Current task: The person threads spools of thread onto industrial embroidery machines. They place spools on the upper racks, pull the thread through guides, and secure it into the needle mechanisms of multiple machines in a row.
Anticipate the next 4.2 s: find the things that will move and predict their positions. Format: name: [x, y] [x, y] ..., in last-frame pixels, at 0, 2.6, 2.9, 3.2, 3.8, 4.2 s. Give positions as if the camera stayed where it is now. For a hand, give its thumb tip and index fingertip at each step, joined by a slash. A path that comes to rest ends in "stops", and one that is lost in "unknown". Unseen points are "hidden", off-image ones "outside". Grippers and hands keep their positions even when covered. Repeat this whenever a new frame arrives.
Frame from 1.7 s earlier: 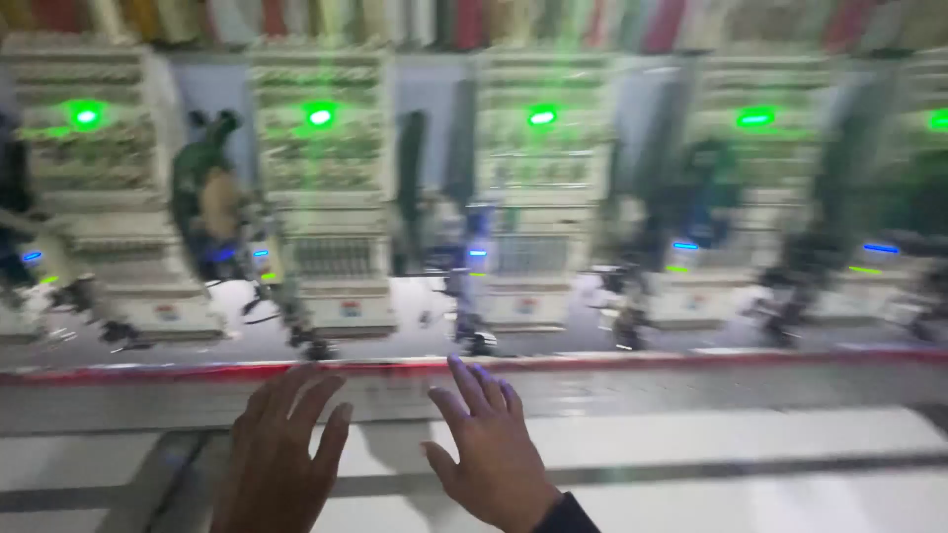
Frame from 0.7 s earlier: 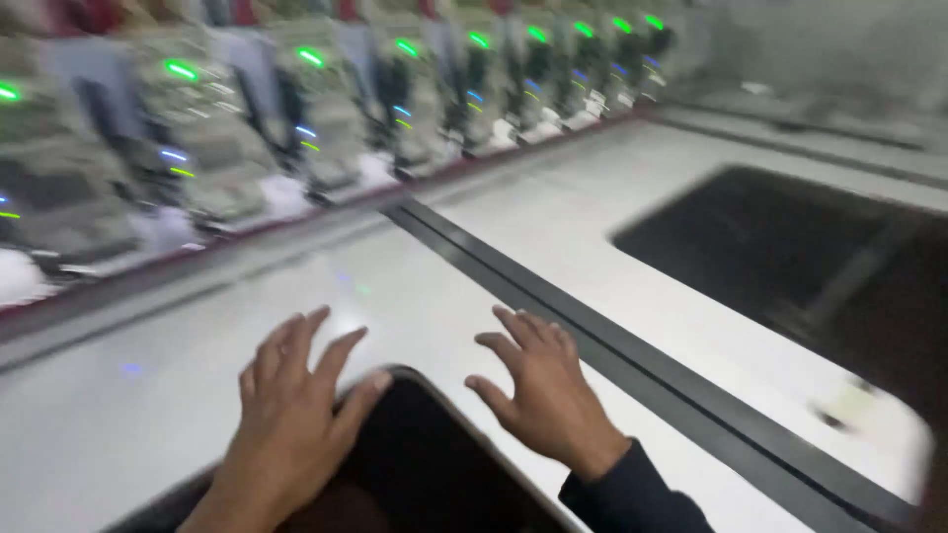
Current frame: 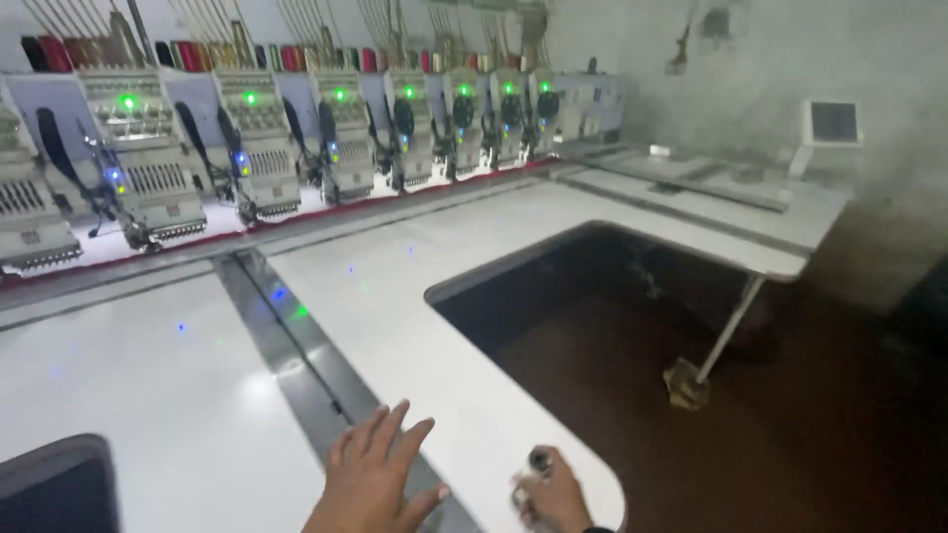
cream thread spool: [533, 483] [278, 59] [263, 45] [269, 43] [279, 40] [290, 36]
pink thread spool with black core: hidden hidden [261, 10] [279, 1] [275, 54] [272, 79]
left hand: [447, 488]/[430, 424] [280, 66]/[285, 79] [262, 49]/[258, 52] [277, 32]/[269, 32] [231, 69]/[232, 77] [221, 38]/[233, 46]
right hand: [518, 476]/[529, 458] [298, 36]/[308, 40] [240, 2]/[249, 9] outside [273, 41]/[279, 49] [275, 76]/[280, 75]

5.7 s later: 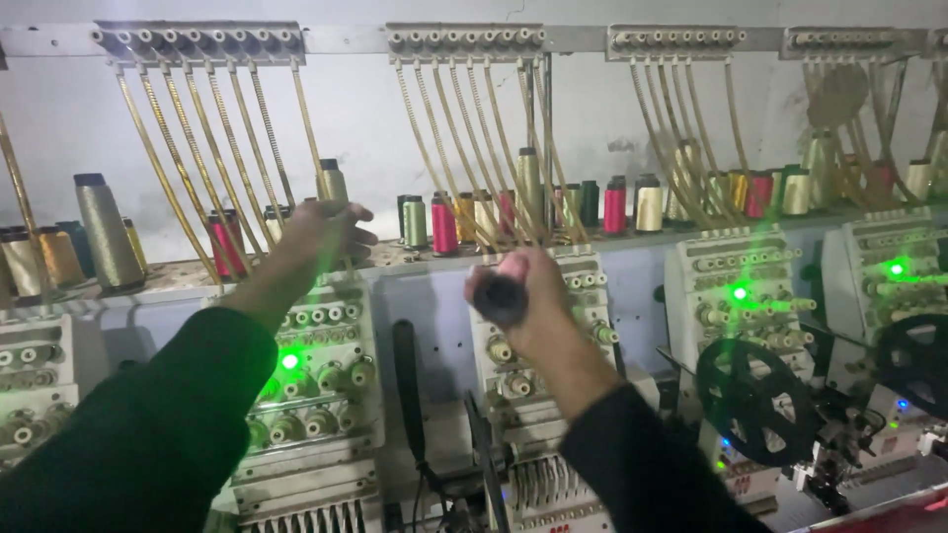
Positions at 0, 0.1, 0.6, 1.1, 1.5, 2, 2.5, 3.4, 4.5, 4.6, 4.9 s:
pink thread spool with black core: [505, 289] [509, 340] [599, 438] hidden hidden hidden hidden outside stops
left hand: [359, 206]/[368, 214] [356, 218]/[361, 226] [337, 246]/[338, 270] [389, 225]/[373, 241] [426, 222]/[434, 221] [431, 282]/[436, 328] [366, 355]/[368, 363] outside outside outside outside
right hand: [512, 255]/[510, 272] [499, 300]/[485, 309] [521, 371]/[526, 406] [316, 486]/[344, 511] [302, 513]/outside [351, 429]/[366, 450] [347, 483]/[356, 517] outside outside outside outside

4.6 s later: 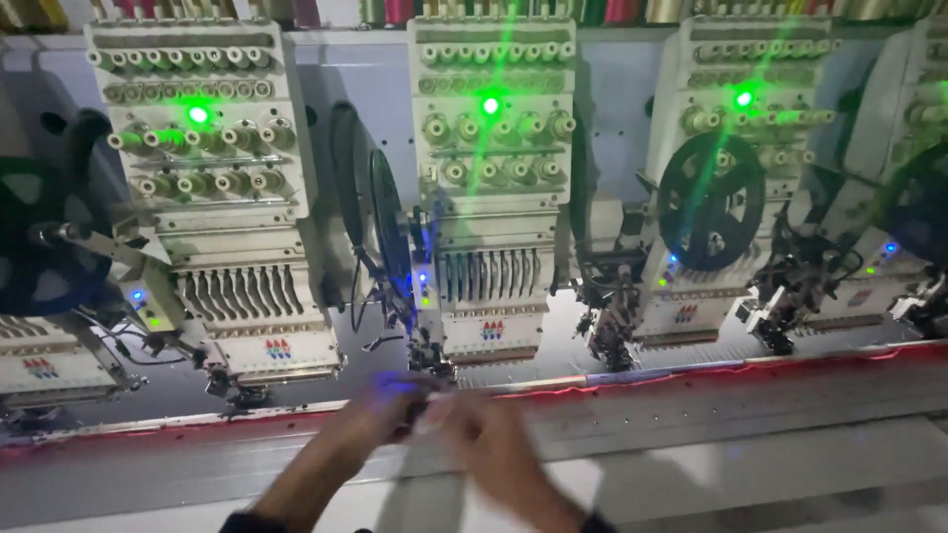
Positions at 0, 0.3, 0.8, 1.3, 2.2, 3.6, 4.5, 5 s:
left hand: [425, 390]/[448, 394] [371, 432]/[390, 442] [373, 403]/[395, 401] [399, 390]/[425, 375] [455, 380]/[471, 372] [369, 385]/[390, 376] unknown
right hand: [459, 418]/[440, 418] [465, 360]/[452, 354] [435, 410]/[424, 414] [422, 447]/[405, 447] [479, 344]/[486, 334] [401, 476]/[408, 438] unknown

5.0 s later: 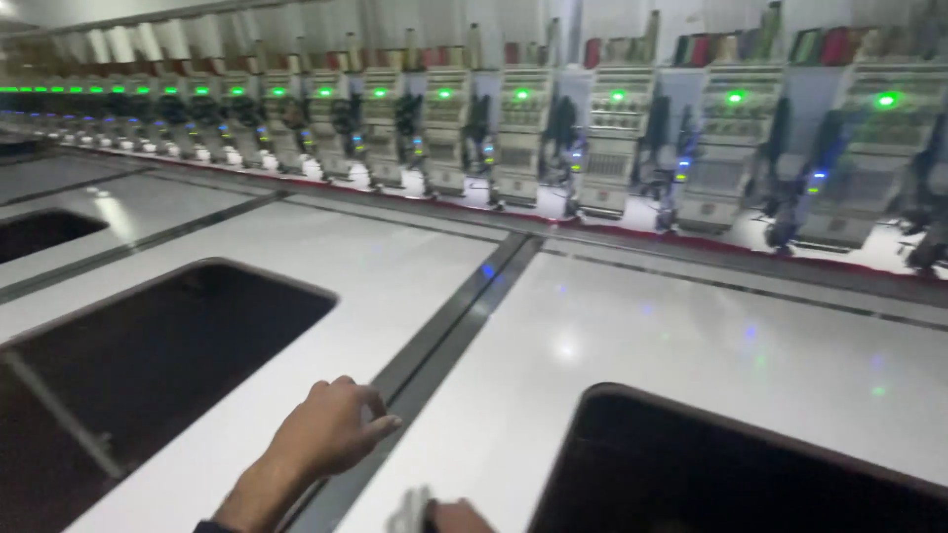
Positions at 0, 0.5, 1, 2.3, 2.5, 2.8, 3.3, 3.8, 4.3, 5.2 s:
left hand: [396, 421]/[380, 424] outside outside outside outside/[9, 179] [74, 177]/[90, 176] [206, 185]/[217, 182] [341, 180]/[345, 171] [345, 183]/[347, 179] [339, 178]/[342, 178]

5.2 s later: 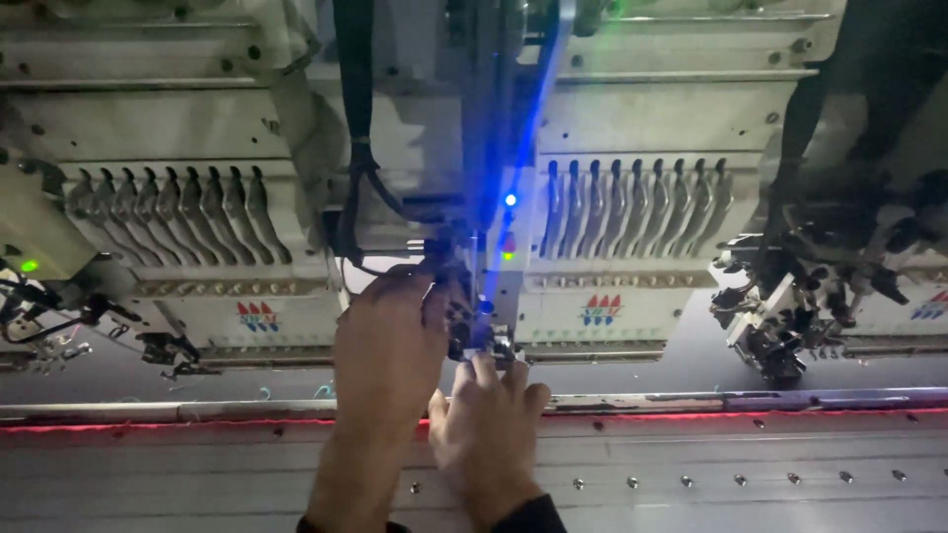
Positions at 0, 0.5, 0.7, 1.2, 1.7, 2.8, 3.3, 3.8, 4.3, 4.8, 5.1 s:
left hand: [441, 293]/[436, 281] [412, 405]/[416, 420] [462, 382]/[452, 410] [516, 328]/[536, 320] [485, 347]/[521, 327] [467, 335]/[462, 385] [508, 284]/[505, 280] [529, 283]/[525, 264] [531, 277]/[530, 259] [549, 258]/[550, 212] [568, 216]/[565, 159]
right hand: [438, 395]/[463, 389] [507, 377]/[519, 406] [532, 313]/[529, 322] [540, 388]/[552, 401] [571, 204]/[572, 215] [475, 353]/[475, 375] [561, 226]/[561, 231] [599, 222]/[592, 219] [594, 230]/[585, 236] [592, 218]/[582, 219] [589, 223]/[587, 222]

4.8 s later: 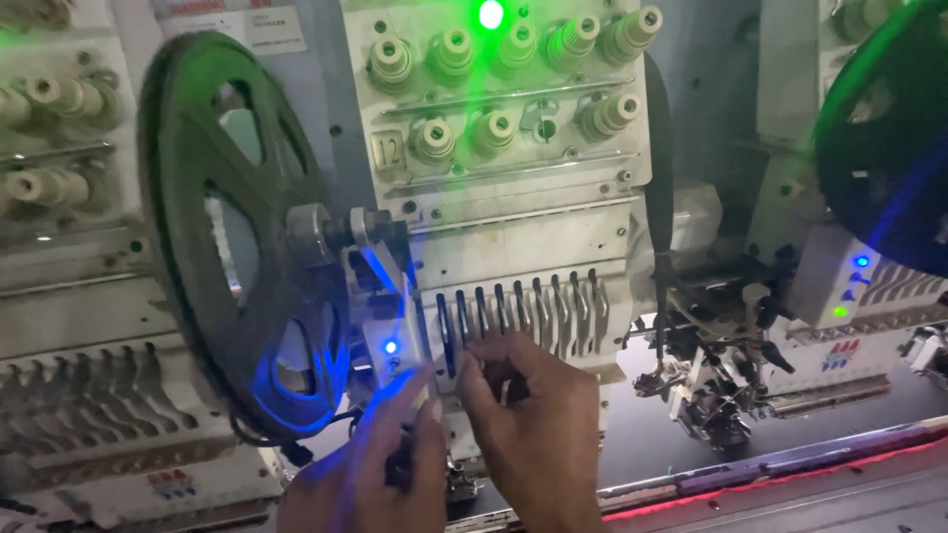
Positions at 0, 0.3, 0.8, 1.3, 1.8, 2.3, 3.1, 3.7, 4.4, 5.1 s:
left hand: [432, 409]/[428, 362] [447, 362]/[436, 310] [450, 362]/[440, 308] [452, 363]/[441, 354] [451, 457]/[440, 449] [435, 433]/[458, 429] [467, 505]/[464, 518] [449, 486]/[451, 489] stops
right hand: [470, 361]/[463, 361] [472, 363]/[470, 362] [482, 364]/[476, 364] [474, 365]/[469, 358] [463, 455]/[448, 459] [461, 408]/[454, 404] [478, 509]/[452, 490] [472, 459]/[468, 468] stops

